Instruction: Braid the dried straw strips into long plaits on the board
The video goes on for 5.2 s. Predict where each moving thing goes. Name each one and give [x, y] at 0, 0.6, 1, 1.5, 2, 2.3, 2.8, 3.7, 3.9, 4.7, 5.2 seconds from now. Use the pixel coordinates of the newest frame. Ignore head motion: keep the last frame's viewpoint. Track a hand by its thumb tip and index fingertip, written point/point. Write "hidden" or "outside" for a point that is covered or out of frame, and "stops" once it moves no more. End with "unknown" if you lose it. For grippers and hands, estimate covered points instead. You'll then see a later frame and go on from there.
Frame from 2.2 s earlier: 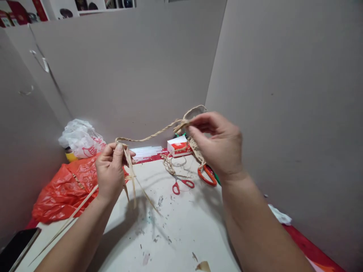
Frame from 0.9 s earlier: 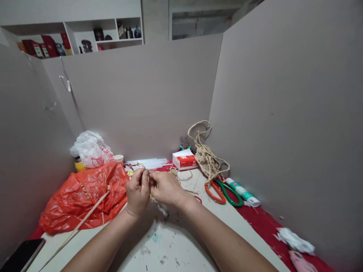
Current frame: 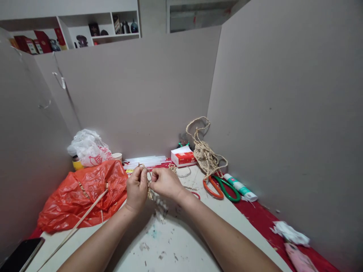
straw braid with loose ends: [150, 190] [153, 176] [153, 179] [151, 175] [149, 177] [155, 178] [154, 174] [150, 173] [151, 176] [154, 179] [158, 184]
left hand: [147, 171]/[148, 175] [144, 165]/[142, 170] [138, 164]/[135, 169] [133, 166]/[134, 166] [146, 173]/[147, 175] [153, 178]/[154, 181] [153, 178]/[154, 185] [149, 182]/[154, 179] [151, 184]/[155, 177] [155, 189]/[160, 185] [159, 192]/[160, 194]
right hand: [154, 183]/[154, 183] [175, 164]/[178, 166] [182, 158]/[185, 159] [215, 148]/[215, 138] [153, 180]/[154, 182] [158, 170]/[161, 171] [160, 170]/[161, 171] [153, 171]/[150, 169] [150, 175]/[149, 172] [152, 177]/[153, 178] [157, 181]/[161, 183]

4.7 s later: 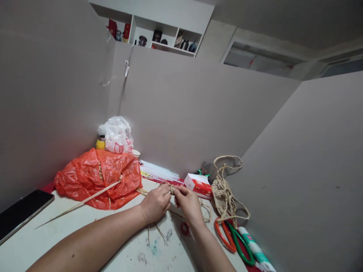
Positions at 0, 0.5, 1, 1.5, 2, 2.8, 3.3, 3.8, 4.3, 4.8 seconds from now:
straw braid with loose ends: [171, 190] [174, 197] [177, 198] [179, 195] [179, 194] [172, 195] [159, 189] [160, 191] [159, 193] [163, 190]
left hand: [170, 201]/[175, 199] [172, 206]/[172, 209] [174, 204]/[177, 207] [171, 199]/[170, 204] [172, 202]/[173, 208] [166, 199]/[166, 203] [161, 192]/[162, 192] [162, 196]/[162, 195] [159, 192]/[159, 193] [159, 191]/[157, 192]
right hand: [171, 188]/[170, 188] [174, 194]/[177, 198] [178, 197]/[180, 199] [183, 187]/[185, 191] [186, 185]/[186, 188] [173, 182]/[176, 186] [156, 179]/[157, 182] [162, 182]/[163, 185] [165, 197]/[162, 200] [191, 207]/[188, 205]

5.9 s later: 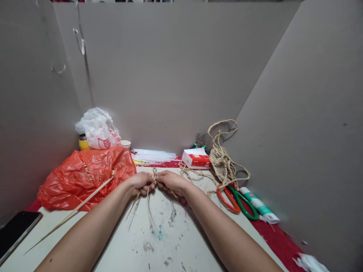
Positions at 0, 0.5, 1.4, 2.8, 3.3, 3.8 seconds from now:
left hand: [157, 182]/[157, 184] [159, 182]/[157, 184] [162, 195]/[161, 198] [158, 182]/[158, 187] [158, 182]/[152, 184] [160, 183]/[156, 183]
right hand: [157, 181]/[158, 185] [159, 181]/[162, 184] [159, 182]/[164, 182] [162, 184]/[162, 188] [157, 198]/[159, 203] [155, 178]/[157, 186]

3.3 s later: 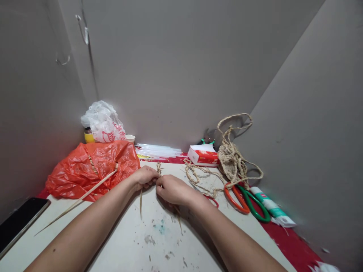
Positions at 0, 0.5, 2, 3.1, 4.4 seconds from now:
right hand: [159, 192]/[161, 196] [158, 172]/[160, 180] [162, 178]/[165, 180] [164, 183]/[165, 188] [145, 187]/[154, 196]

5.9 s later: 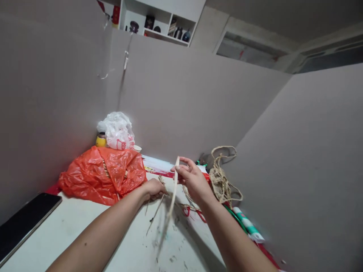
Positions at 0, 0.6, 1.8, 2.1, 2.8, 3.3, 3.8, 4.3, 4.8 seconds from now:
long dried straw strip: [171, 210] [201, 229] [191, 258] [191, 258] [191, 258] [191, 258] [193, 264] [165, 240] [164, 190]
right hand: [175, 166]/[177, 160] [176, 195]/[178, 201] [179, 187]/[180, 196] [167, 186]/[170, 192] [168, 189]/[168, 194] stops

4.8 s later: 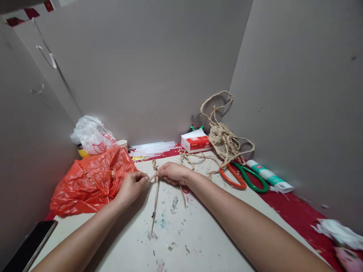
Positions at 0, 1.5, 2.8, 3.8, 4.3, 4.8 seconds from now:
long dried straw strip: [146, 181] [129, 210] [158, 230] [181, 226] stops
left hand: [151, 178]/[150, 182] [151, 178]/[149, 177] [153, 183]/[153, 181] [155, 178]/[154, 181] [159, 179]/[157, 183] [158, 179]/[157, 183]
right hand: [156, 175]/[157, 179] [154, 174]/[158, 179] [153, 179]/[159, 179] [155, 181]/[162, 179] [160, 180]/[163, 182] [162, 180]/[165, 184]

